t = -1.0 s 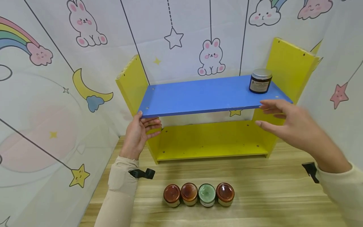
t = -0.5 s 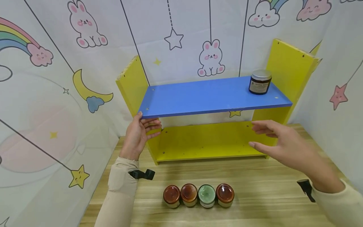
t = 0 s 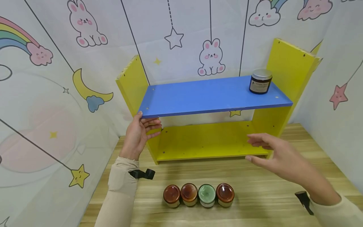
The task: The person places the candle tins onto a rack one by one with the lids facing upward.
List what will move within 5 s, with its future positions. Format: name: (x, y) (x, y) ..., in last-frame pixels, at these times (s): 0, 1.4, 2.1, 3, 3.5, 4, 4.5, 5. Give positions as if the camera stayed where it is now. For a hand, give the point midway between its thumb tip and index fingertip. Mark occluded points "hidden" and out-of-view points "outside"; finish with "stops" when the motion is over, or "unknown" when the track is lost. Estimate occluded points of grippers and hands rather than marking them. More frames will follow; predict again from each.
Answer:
right hand: (242, 147) (234, 172) (231, 178) (225, 185) (221, 187) (219, 188) (219, 190) (218, 191)

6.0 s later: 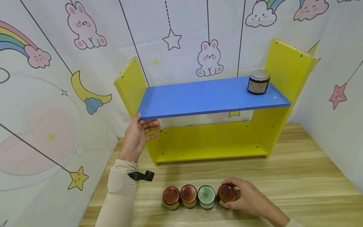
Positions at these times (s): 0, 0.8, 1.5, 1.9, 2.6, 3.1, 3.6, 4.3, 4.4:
right hand: (218, 192) (225, 192) (228, 192) (230, 194) (229, 195) (228, 195) stops

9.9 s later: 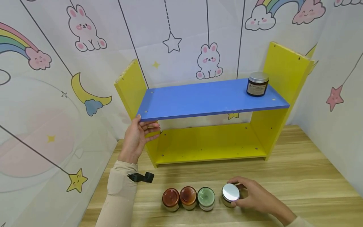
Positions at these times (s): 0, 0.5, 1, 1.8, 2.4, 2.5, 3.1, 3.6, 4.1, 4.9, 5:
amber candle jar with silver lid: (231, 195) (231, 195) (231, 193) (233, 187) (232, 177) (232, 176) (233, 168) (234, 160) (235, 154) (236, 142) (236, 140)
right hand: (225, 192) (225, 192) (225, 190) (227, 182) (228, 172) (228, 170) (228, 163) (229, 154) (230, 148) (233, 136) (233, 134)

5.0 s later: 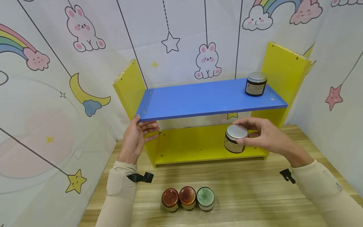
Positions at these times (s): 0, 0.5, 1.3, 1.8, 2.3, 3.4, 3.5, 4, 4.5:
amber candle jar with silver lid: (235, 139) (237, 131) (235, 116) (235, 106) (234, 99) (231, 88) stops
right hand: (232, 133) (232, 126) (229, 110) (229, 101) (227, 94) (225, 85) (224, 84) stops

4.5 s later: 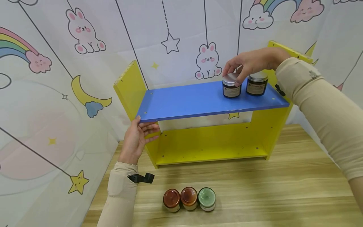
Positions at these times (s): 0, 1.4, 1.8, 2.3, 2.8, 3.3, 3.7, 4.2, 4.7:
right hand: (225, 82) (226, 80) (225, 75) (229, 74) (231, 92) (228, 116) (225, 132) (221, 150) (218, 160)

